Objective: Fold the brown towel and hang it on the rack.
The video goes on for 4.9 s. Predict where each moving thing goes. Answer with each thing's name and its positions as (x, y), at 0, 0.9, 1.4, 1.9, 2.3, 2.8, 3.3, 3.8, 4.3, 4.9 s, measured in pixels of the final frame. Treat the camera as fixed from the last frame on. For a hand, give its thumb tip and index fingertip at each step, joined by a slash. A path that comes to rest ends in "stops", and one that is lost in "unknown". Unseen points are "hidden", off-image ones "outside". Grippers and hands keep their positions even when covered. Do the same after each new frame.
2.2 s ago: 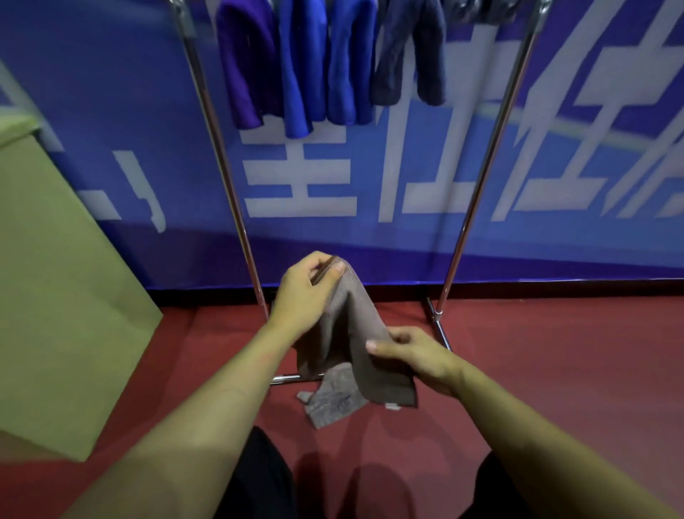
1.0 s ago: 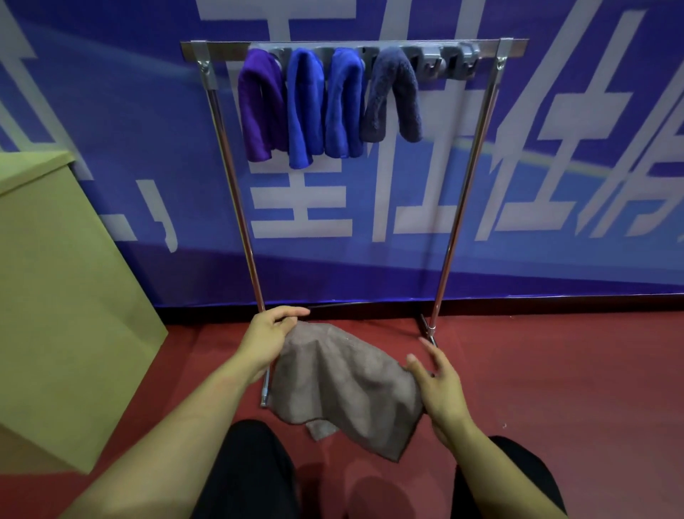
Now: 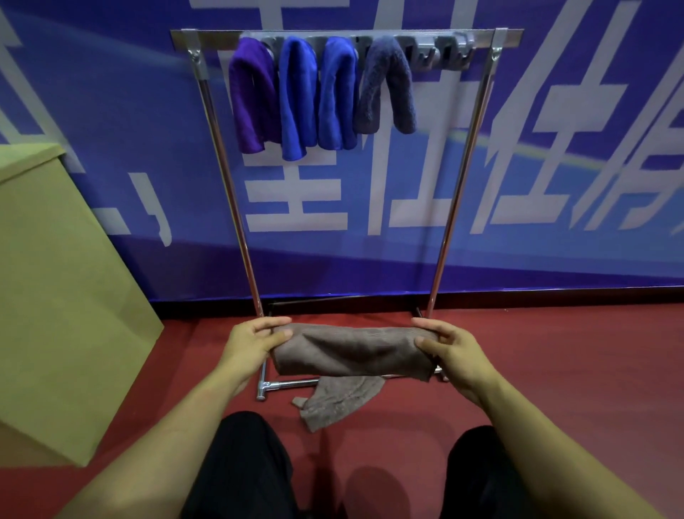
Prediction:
smooth brown towel: (355, 350) (361, 323) (357, 326) (357, 336) (357, 344) (360, 347) (358, 343) (328, 380) (354, 361) (327, 337)
left hand: (292, 336)/(292, 322) (297, 304)/(287, 280) (296, 326)/(280, 284) (294, 330)/(301, 319) (308, 346)/(302, 336) (307, 335)/(304, 333) (320, 308)/(316, 306) (344, 332)/(341, 323) (346, 336)/(358, 348) (337, 293)/(342, 314)
right hand: (416, 340)/(411, 324) (424, 299)/(433, 278) (416, 329)/(422, 290) (421, 330)/(415, 318) (415, 337)/(425, 333) (415, 334)/(416, 331) (410, 357)/(411, 340) (343, 386)/(332, 368) (362, 329)/(365, 298) (364, 331)/(371, 314)

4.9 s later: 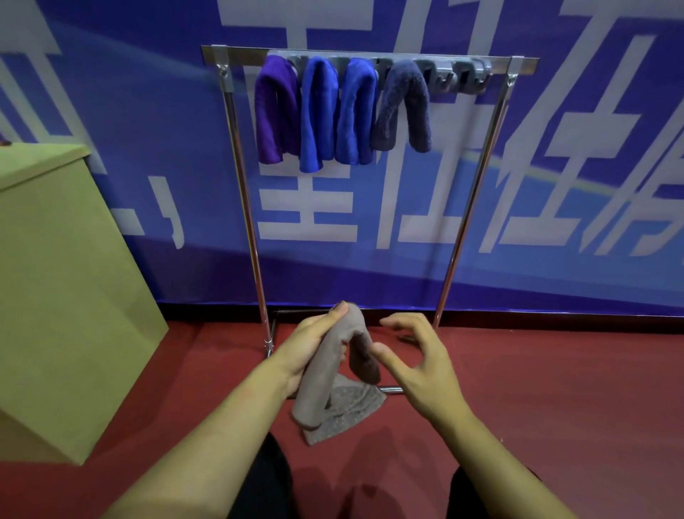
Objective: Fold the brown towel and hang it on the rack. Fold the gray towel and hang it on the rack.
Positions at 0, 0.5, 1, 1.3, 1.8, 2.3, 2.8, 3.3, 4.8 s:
smooth brown towel: (336, 348) (351, 339) (377, 316) (390, 277) (451, 140) (466, 47) (450, 82) (449, 90) hidden
fluffy gray towel: (346, 408) (346, 408) (346, 408) (346, 408) (346, 408) hidden hidden hidden (342, 425)
left hand: (348, 305)/(352, 326) (354, 296)/(365, 320) (374, 292)/(379, 304) (390, 284)/(398, 273) (435, 151)/(452, 119) (432, 65)/(449, 49) (424, 106)/(442, 84) (437, 132)/(437, 105) (332, 386)/(323, 382)
right hand: (374, 344)/(381, 327) (376, 321)/(379, 327) (391, 284)/(386, 283) (390, 280)/(392, 261) (460, 147)/(450, 134) (485, 53)/(479, 48) (468, 85)/(457, 83) (462, 105)/(461, 96) (361, 379)/(368, 372)

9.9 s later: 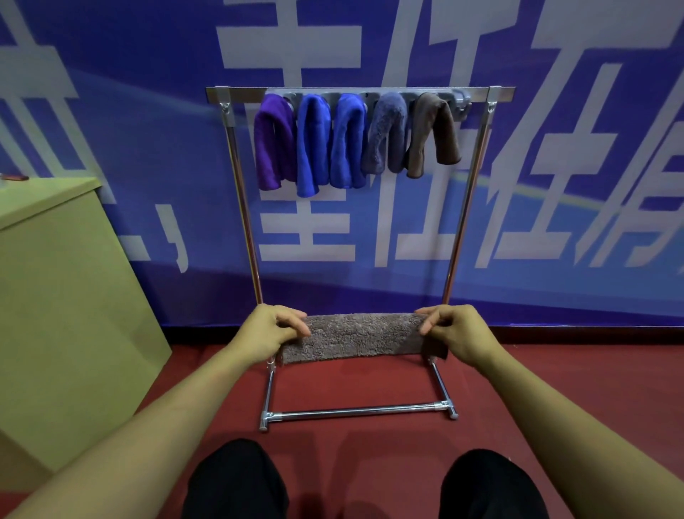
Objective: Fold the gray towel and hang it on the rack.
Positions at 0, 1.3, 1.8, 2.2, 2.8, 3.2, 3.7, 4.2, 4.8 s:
fluffy gray towel: (361, 335) (318, 362) (346, 370) (345, 325) (327, 304) (328, 314) (343, 318) (377, 266) (442, 183)
left hand: (296, 334)/(306, 332) (346, 319)/(343, 307) (340, 292)/(336, 279) (345, 302)/(354, 313) (322, 260)/(326, 271) (327, 259)/(340, 268) (330, 257)/(326, 281) (378, 285)/(374, 253) (430, 175)/(434, 147)
right hand: (426, 330)/(424, 334) (383, 337)/(389, 335) (348, 335)/(342, 322) (370, 287)/(373, 268) (368, 294)/(368, 302) (343, 310)/(348, 302) (348, 292)/(343, 281) (374, 272)/(372, 249) (445, 165)/(444, 185)

